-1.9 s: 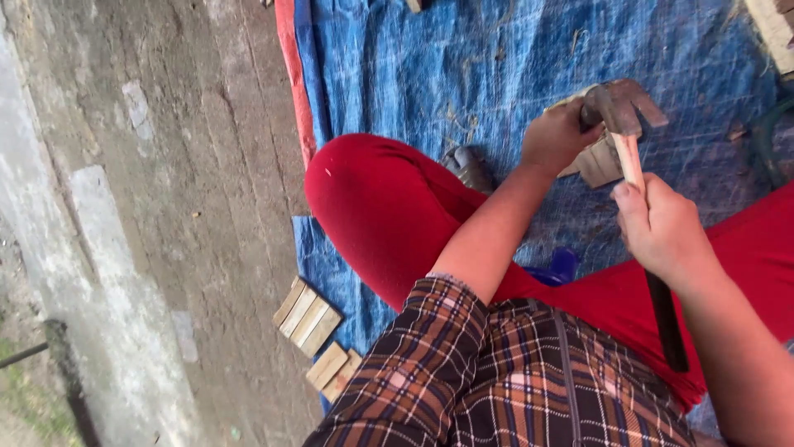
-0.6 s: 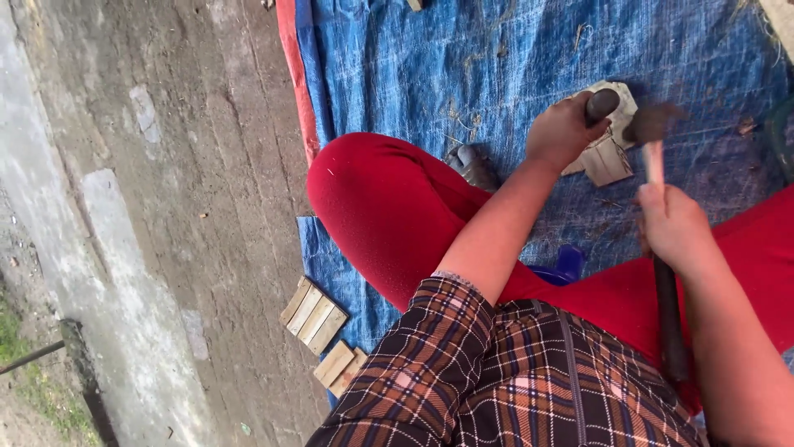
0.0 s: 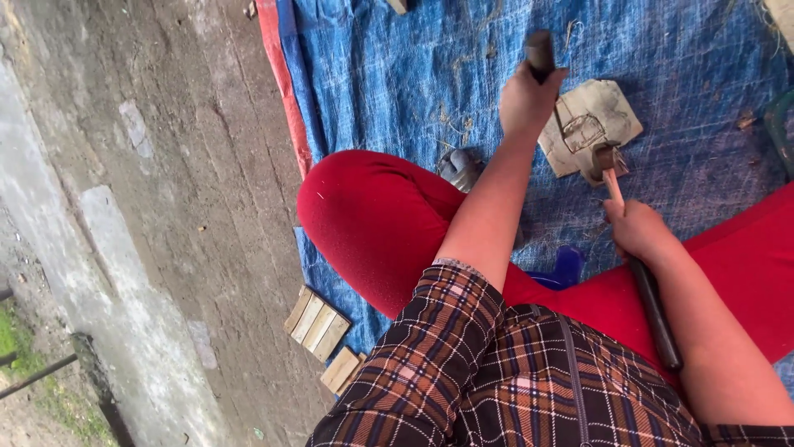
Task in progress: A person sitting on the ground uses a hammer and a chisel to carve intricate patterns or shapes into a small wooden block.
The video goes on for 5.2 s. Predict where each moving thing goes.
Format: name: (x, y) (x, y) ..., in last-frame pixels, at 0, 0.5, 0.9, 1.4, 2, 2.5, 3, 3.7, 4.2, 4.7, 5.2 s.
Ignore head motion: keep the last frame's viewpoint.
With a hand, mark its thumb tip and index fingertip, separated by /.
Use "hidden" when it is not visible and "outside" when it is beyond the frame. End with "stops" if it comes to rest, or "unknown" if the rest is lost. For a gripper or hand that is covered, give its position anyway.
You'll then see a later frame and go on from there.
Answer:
claw hammer with black grip: (633, 246) (634, 242) (634, 238) (637, 237) (644, 232) (658, 182) (719, 200) (650, 211) (654, 200) (656, 201) (643, 236)
chisel with dark handle: (542, 72) (628, 134) (516, 105) (560, 93) (563, 104) (575, 108) (575, 107) (579, 115) (583, 114) (582, 111) (573, 102)
left hand: (563, 73)/(543, 75) (628, 142)/(629, 115) (511, 91)/(502, 98) (574, 100)/(565, 81) (578, 117)/(570, 87) (587, 118)/(583, 93) (586, 118)/(581, 97) (598, 128)/(582, 112) (594, 127)/(587, 108) (590, 125)/(578, 111) (584, 114)/(570, 102)
right hand: (611, 205)/(612, 229) (615, 199)/(612, 222) (615, 197)/(612, 223) (619, 196)/(613, 222) (626, 191)/(620, 212) (640, 202)/(656, 223) (694, 249)/(680, 192) (631, 197)/(642, 202) (637, 194)/(634, 149) (645, 176)/(627, 186) (627, 196)/(622, 218)

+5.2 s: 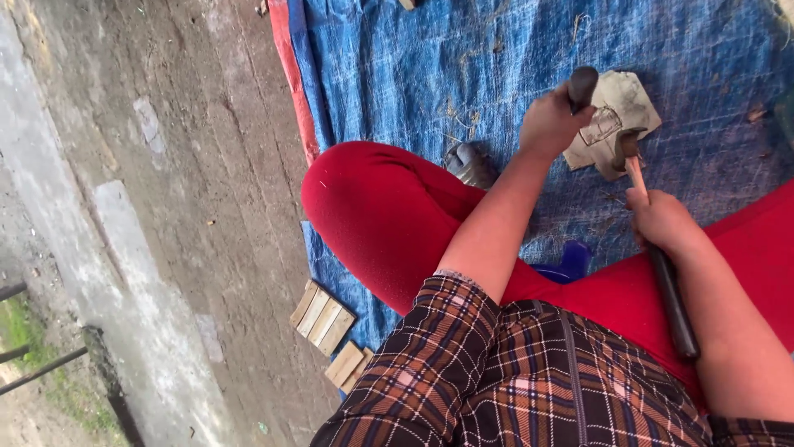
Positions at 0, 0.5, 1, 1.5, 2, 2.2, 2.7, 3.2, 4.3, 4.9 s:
claw hammer with black grip: (651, 233) (652, 236) (652, 237) (651, 236) (651, 236) (651, 236) (688, 205) (671, 198) (660, 194) (671, 187)
chisel with dark handle: (579, 99) (540, 95) (561, 84) (577, 93) (578, 95) (582, 98) (587, 98) stops
left hand: (591, 112)/(576, 100) (551, 101)/(538, 92) (576, 92)/(564, 84) (588, 107)/(580, 95) (589, 107)/(584, 91) (594, 111)/(589, 97) (592, 116)/(589, 90) (594, 114)/(592, 85) (594, 120)/(585, 98) (594, 119)/(585, 99)
right hand: (635, 194)/(629, 216) (635, 194)/(630, 218) (634, 196)/(629, 218) (634, 195)/(629, 218) (632, 195)/(630, 222) (632, 195)/(629, 219) (677, 170)/(657, 177) (657, 177)/(647, 182) (643, 184)/(647, 183) (655, 174)/(657, 177)

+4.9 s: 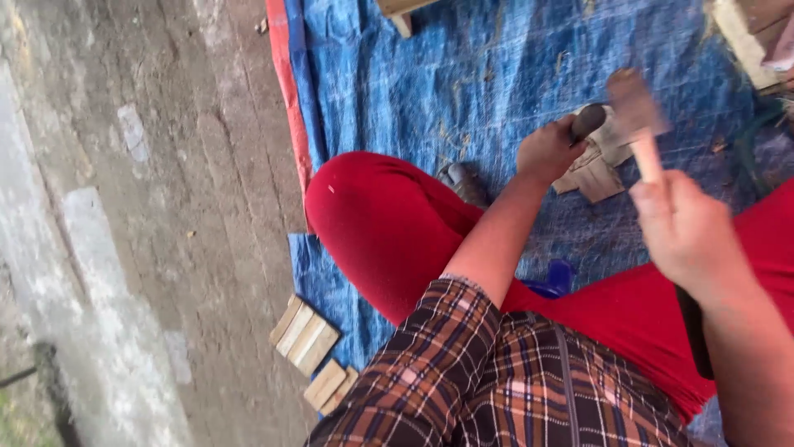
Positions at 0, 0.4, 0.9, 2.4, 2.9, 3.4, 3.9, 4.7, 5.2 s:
claw hammer with black grip: (660, 205) (669, 185) (692, 185) (630, 257) (630, 256) (634, 255) (748, 218) (666, 187) (628, 260)
chisel with dark handle: (581, 128) (578, 131) (577, 128) (528, 102) (563, 108) (580, 112) stops
left hand: (584, 145)/(575, 126) (579, 147)/(571, 128) (579, 144)/(570, 127) (536, 90)/(526, 97) (587, 109)/(565, 98) (596, 120)/(579, 102) (599, 125)/(584, 106) (598, 127)/(584, 102) (592, 121)/(570, 113)
right hand: (646, 192)/(647, 195) (645, 196)/(652, 189) (662, 201)/(658, 192) (615, 217)/(616, 248) (614, 218)/(616, 245) (615, 215)/(609, 233) (749, 217)/(715, 183) (661, 166)/(642, 177) (609, 224)/(602, 238)

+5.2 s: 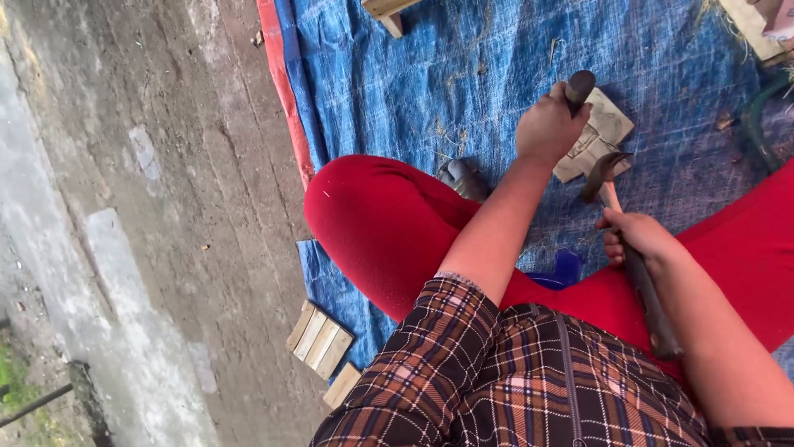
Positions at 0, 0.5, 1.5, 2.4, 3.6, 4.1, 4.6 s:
claw hammer with black grip: (629, 246) (658, 220) (635, 216) (637, 216) (655, 225) (682, 211) (765, 200)
chisel with dark handle: (576, 99) (566, 100) (584, 123) (579, 134) (584, 137) stops
left hand: (585, 106)/(562, 99) (580, 106)/(558, 105) (594, 135)/(582, 105) (596, 139)/(564, 118) (592, 151)/(578, 144) (589, 150)/(577, 135) (582, 162)/(574, 141)
right hand: (608, 210)/(601, 225) (654, 184)/(645, 191) (621, 179)/(616, 193) (620, 179)/(616, 192) (639, 206)/(642, 218) (665, 225)/(665, 193) (739, 217)/(718, 192)

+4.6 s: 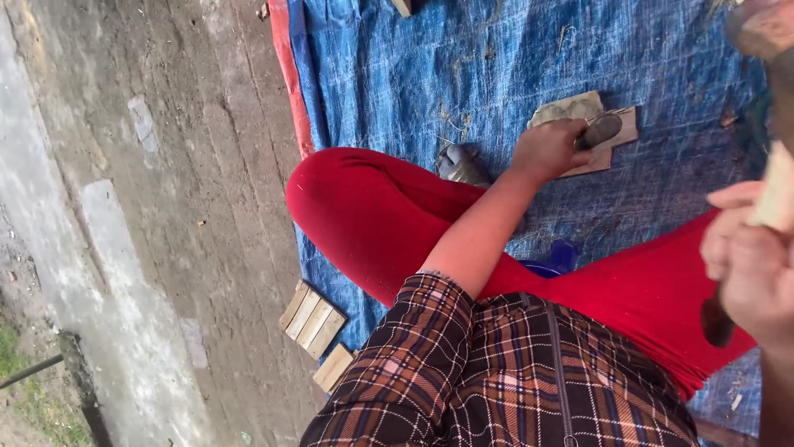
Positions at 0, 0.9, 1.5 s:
claw hammer with black grip: (772, 205) (690, 277) (769, 229)
chisel with dark handle: (591, 135) (624, 92) (596, 136)
left hand: (586, 156)/(580, 134) (645, 118)/(635, 62) (599, 156)/(615, 131)
right hand: (743, 221)/(724, 195) (686, 240)/(660, 252) (750, 250)/(730, 211)

